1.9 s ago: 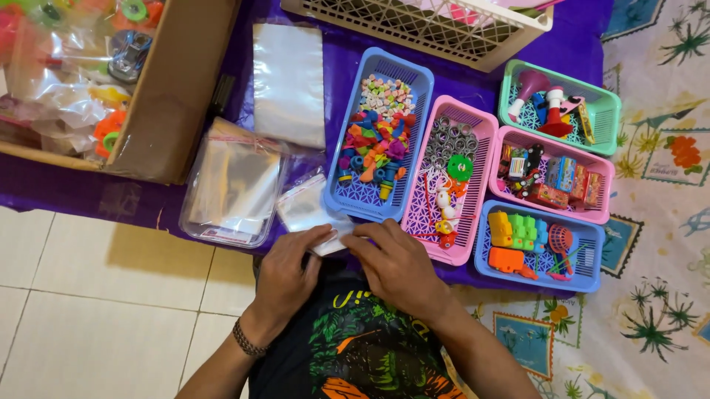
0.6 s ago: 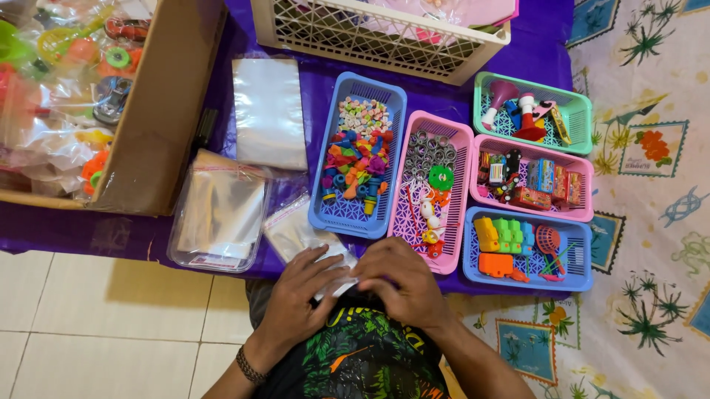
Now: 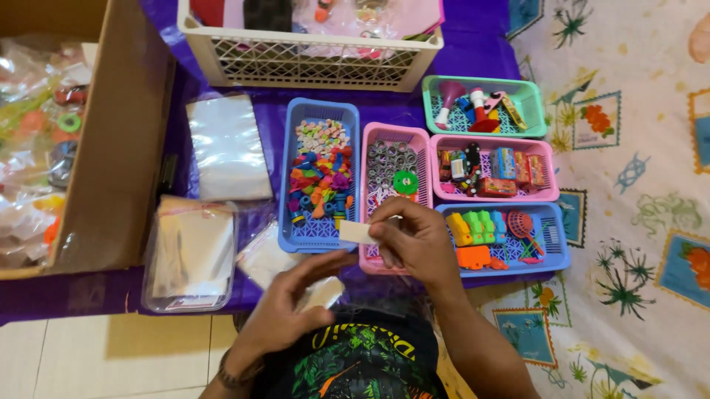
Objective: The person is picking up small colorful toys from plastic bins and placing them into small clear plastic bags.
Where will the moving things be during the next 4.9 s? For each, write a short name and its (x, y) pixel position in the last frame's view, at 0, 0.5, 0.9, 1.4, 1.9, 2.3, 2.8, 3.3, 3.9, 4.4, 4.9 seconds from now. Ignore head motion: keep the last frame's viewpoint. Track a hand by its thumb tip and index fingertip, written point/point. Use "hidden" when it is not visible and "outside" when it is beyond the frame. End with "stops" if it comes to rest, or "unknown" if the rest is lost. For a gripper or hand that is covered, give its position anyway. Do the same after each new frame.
clear plastic bag with white header: (372, 234) (377, 207) (400, 198) (374, 207) (376, 212) (386, 213) (407, 217) (430, 214) (444, 203) (451, 198) (424, 188)
left hand: (336, 316)/(347, 252) (390, 210)/(391, 212) (386, 201)/(408, 190) (368, 203)/(383, 184) (374, 208)/(385, 188) (389, 216)/(400, 195) (413, 213)/(419, 190) (436, 203)/(441, 193) (446, 194)/(453, 183) (458, 189)/(455, 173) (430, 176)/(436, 165)
right hand: (371, 226)/(370, 228) (426, 242)/(413, 216) (438, 238)/(432, 224) (435, 223)/(433, 218) (450, 229)/(449, 222) (448, 231)/(448, 221) (466, 236)/(453, 227) (460, 247)/(482, 222) (468, 242)/(490, 223) (474, 230)/(497, 205) (502, 188)/(493, 172)

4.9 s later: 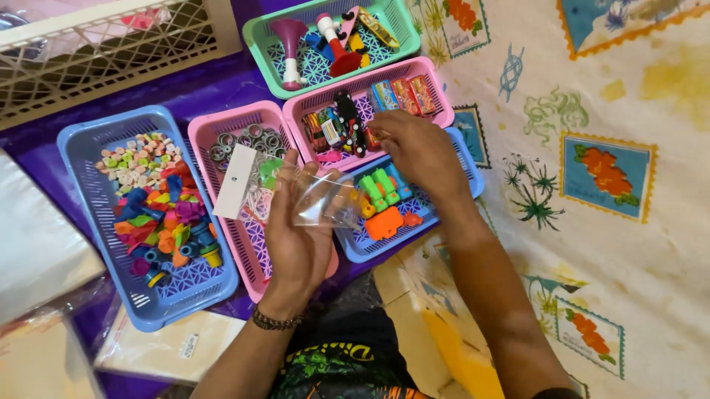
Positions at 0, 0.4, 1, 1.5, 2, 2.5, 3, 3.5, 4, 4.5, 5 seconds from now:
clear plastic bag with white header: (283, 193) (271, 196) (275, 195) (275, 204) (282, 201) (276, 192) (277, 183) (284, 177) (312, 175) (305, 186) (312, 203)
small orange-red toy box: (374, 139) (367, 125) (386, 170) (383, 199) (353, 202) (343, 204) (340, 201) (332, 203) (333, 208) (317, 206) (317, 213)
left hand: (277, 182)/(293, 152) (267, 182)/(284, 149) (273, 184)/(265, 150) (284, 197)/(255, 150) (307, 200)/(288, 150) (338, 203)/(269, 161) (330, 199)/(306, 155) (333, 199)/(315, 159) (351, 228)/(317, 156) (342, 240)/(311, 172) (342, 242)/(327, 239)
right hand: (385, 145)/(369, 128) (367, 134)/(361, 107) (402, 160)/(409, 147) (400, 207)/(421, 197) (379, 208)/(390, 199) (364, 212)/(376, 206) (358, 215)/(369, 208) (351, 223)/(362, 209) (344, 233)/(362, 207) (349, 225)/(355, 228) (345, 228)/(352, 203)

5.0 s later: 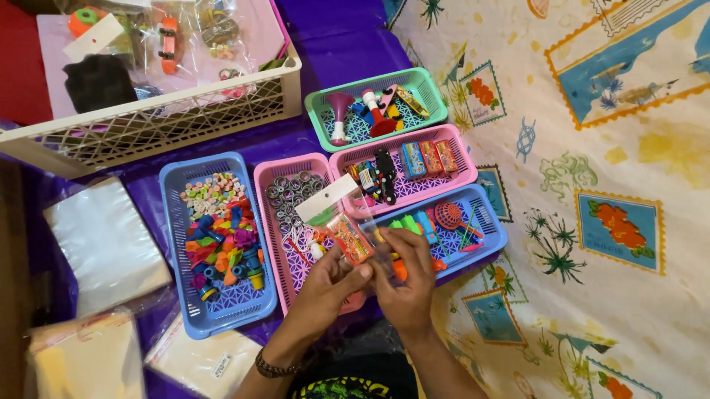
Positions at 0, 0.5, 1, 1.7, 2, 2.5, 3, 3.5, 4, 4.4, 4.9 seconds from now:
clear plastic bag with white header: (347, 231) (332, 231) (291, 248) (319, 286) (317, 299) (302, 265) (321, 284) (324, 288) (321, 289) (321, 303) (313, 296)
small orange-red toy box: (351, 241) (340, 242) (296, 248) (305, 271) (309, 280) (303, 261) (323, 284) (330, 287) (323, 289) (326, 298) (316, 294)
left hand: (370, 267)/(357, 265) (352, 260)/(353, 254) (321, 254)/(318, 228) (308, 280)/(312, 256) (343, 334)/(313, 277) (322, 310)/(281, 231) (302, 271)/(297, 242) (304, 276)/(302, 281) (296, 279)/(299, 276) (285, 285)/(289, 265) (286, 271)/(287, 266)
right hand: (374, 255)/(382, 232) (375, 253)/(375, 240) (344, 256)/(353, 244) (350, 241)/(354, 226) (343, 265)/(335, 258) (309, 273)/(317, 254) (330, 249)/(337, 247) (338, 241)/(344, 244) (337, 247)/(343, 248) (331, 244)/(338, 246) (322, 261)/(322, 232)

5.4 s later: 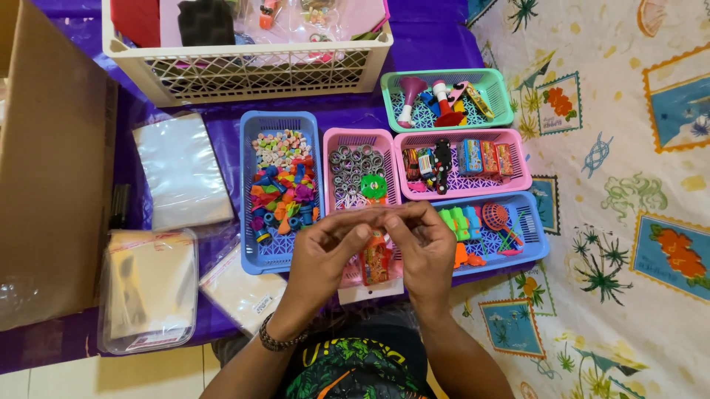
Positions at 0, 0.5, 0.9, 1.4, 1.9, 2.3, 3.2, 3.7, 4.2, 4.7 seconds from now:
clear plastic bag with white header: (372, 258) (364, 258) (365, 261) (359, 264) (345, 278) (307, 286) (251, 311) (230, 323) (215, 331) (213, 336)
small orange-red toy box: (375, 260) (366, 261) (367, 263) (359, 266) (347, 277) (307, 285) (254, 307) (231, 316) (217, 329) (216, 336)
left hand: (373, 230)/(380, 214) (365, 219)/(373, 217) (359, 220)/(370, 223) (356, 225)/(362, 218) (350, 242)/(352, 235) (297, 245)/(302, 241) (238, 266)/(242, 258) (225, 270)/(227, 253) (203, 283)/(210, 272) (207, 285)/(212, 275)
right hand: (388, 217)/(388, 219) (392, 215)/(385, 214) (381, 216)/(381, 224) (377, 218)/(379, 227) (350, 233)/(350, 232) (295, 220)/(296, 236) (236, 241)/(231, 240) (221, 258)/(215, 261) (210, 262)/(210, 269) (209, 253)/(201, 262)

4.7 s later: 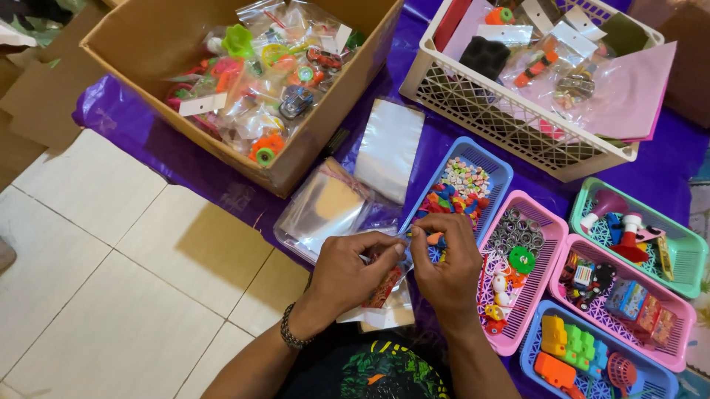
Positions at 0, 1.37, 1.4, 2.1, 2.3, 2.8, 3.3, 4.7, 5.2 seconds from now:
clear plastic bag with white header: (380, 286) (373, 257) (373, 259) (383, 272) (403, 288) (440, 277) (459, 314) (477, 295) (466, 296)
small orange-red toy box: (383, 287) (372, 256) (373, 258) (383, 272) (402, 289) (443, 274) (461, 311) (480, 295) (469, 293)
left hand: (402, 247)/(403, 242) (373, 221)/(384, 213) (373, 221)/(384, 213) (393, 233)/(401, 224) (420, 251)/(427, 245) (439, 251)/(446, 237) (447, 263)/(460, 255) (472, 293)/(480, 277) (479, 291)/(479, 265)
right hand: (420, 226)/(416, 229) (458, 307)/(453, 300) (453, 310)/(450, 301) (425, 325)/(419, 311) (461, 277)/(463, 261) (475, 260)/(478, 257) (499, 277)/(500, 274) (483, 295)/(487, 282) (488, 281)/(485, 269)

